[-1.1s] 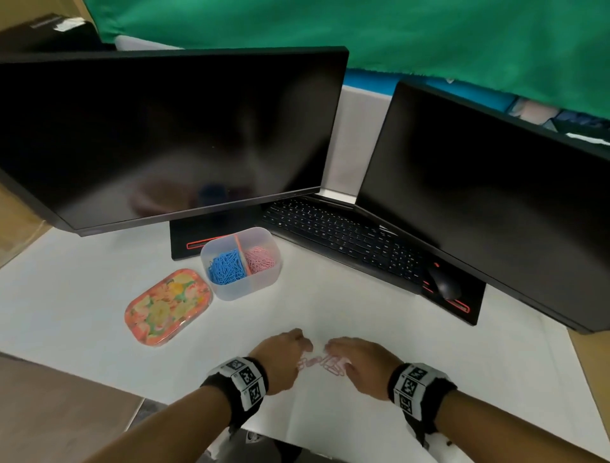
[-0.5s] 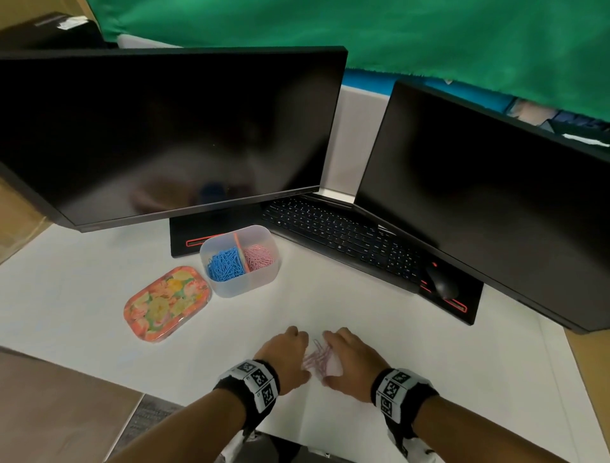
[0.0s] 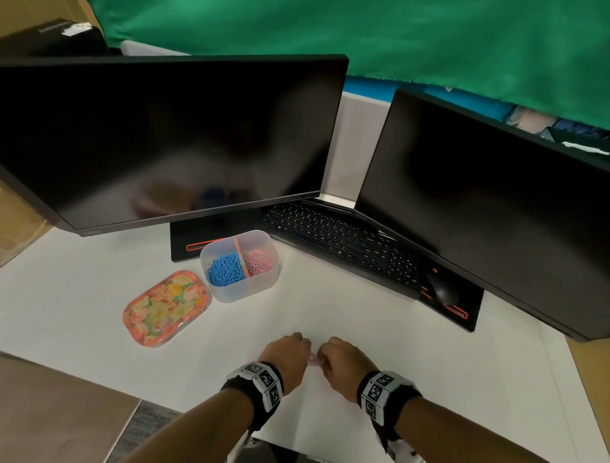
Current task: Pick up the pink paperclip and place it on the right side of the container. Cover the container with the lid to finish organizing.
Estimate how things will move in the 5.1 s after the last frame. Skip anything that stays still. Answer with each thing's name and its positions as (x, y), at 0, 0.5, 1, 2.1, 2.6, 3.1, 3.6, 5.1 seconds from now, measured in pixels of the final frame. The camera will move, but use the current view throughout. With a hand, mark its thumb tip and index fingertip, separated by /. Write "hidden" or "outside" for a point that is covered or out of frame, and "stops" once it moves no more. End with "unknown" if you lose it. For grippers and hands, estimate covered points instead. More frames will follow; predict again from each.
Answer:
bunch of pink paperclips: (314, 360) (324, 361) (320, 357) (261, 263) (257, 260) (257, 260) (257, 260) hidden
orange fruit-patterned lid: (166, 307) (166, 307) (166, 307) (166, 307) (166, 307) (166, 307) (166, 307) (246, 252)
left hand: (304, 358)/(304, 351) (307, 358)/(313, 339) (309, 354)/(309, 345) (255, 247)/(255, 248) (291, 351)/(290, 343) (288, 338)/(287, 334) (248, 244)/(247, 238) (238, 287)/(239, 232)
right hand: (325, 356)/(321, 357) (330, 368)/(330, 342) (332, 353)/(330, 352) (292, 289)/(291, 289) (271, 254)/(268, 247) (327, 311)/(322, 306) (316, 308)/(309, 303) (276, 255)/(270, 254)

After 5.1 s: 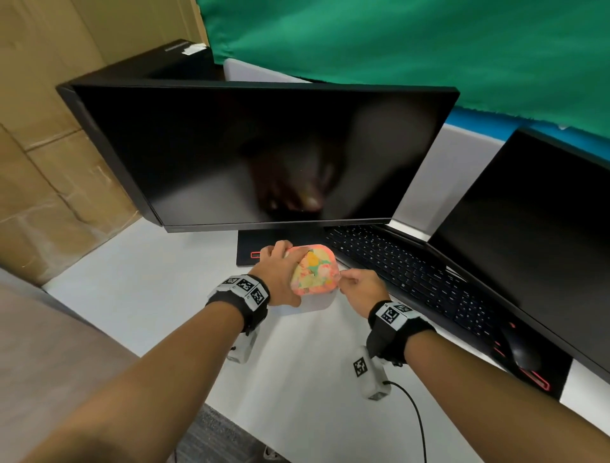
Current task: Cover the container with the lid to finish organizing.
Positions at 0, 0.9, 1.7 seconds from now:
left hand: (299, 305)/(306, 250) (314, 301)/(309, 249) (295, 305)/(288, 248)
right hand: (340, 279)/(333, 277) (336, 277)/(332, 276) (328, 275)/(323, 286)

